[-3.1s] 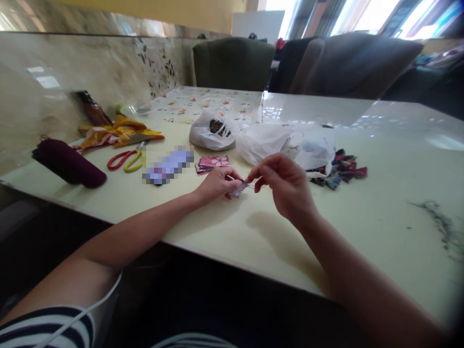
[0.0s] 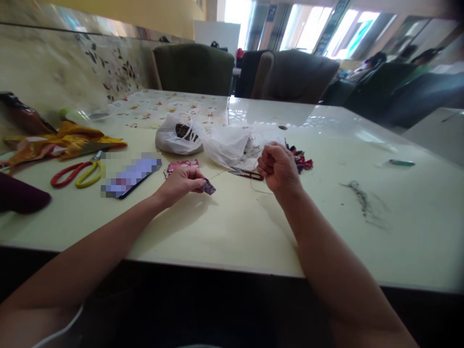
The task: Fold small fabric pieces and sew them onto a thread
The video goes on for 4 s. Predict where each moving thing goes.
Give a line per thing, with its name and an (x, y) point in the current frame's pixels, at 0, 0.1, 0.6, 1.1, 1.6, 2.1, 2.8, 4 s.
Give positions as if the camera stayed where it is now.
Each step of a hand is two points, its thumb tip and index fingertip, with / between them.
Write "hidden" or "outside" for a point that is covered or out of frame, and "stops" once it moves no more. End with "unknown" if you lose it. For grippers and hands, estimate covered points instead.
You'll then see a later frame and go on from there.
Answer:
sewing needle with dark thread: (260, 160) (266, 157) (259, 148) (215, 188) (213, 189) (222, 175) (215, 181) (215, 182)
right hand: (263, 147)/(277, 156) (268, 144)/(281, 155) (257, 145)/(264, 154) (211, 191)/(221, 196) (209, 189)/(215, 195) (222, 175)/(223, 180) (214, 182)/(214, 186) (215, 183)/(216, 189)

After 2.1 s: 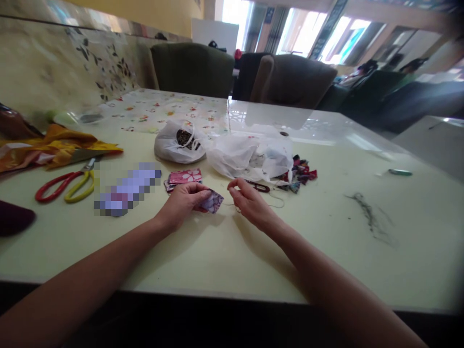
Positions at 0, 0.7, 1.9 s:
sewing needle with dark thread: (229, 189) (222, 197) (221, 197)
right hand: (229, 190)/(230, 194) (221, 199)/(221, 203) (222, 199)/(222, 205)

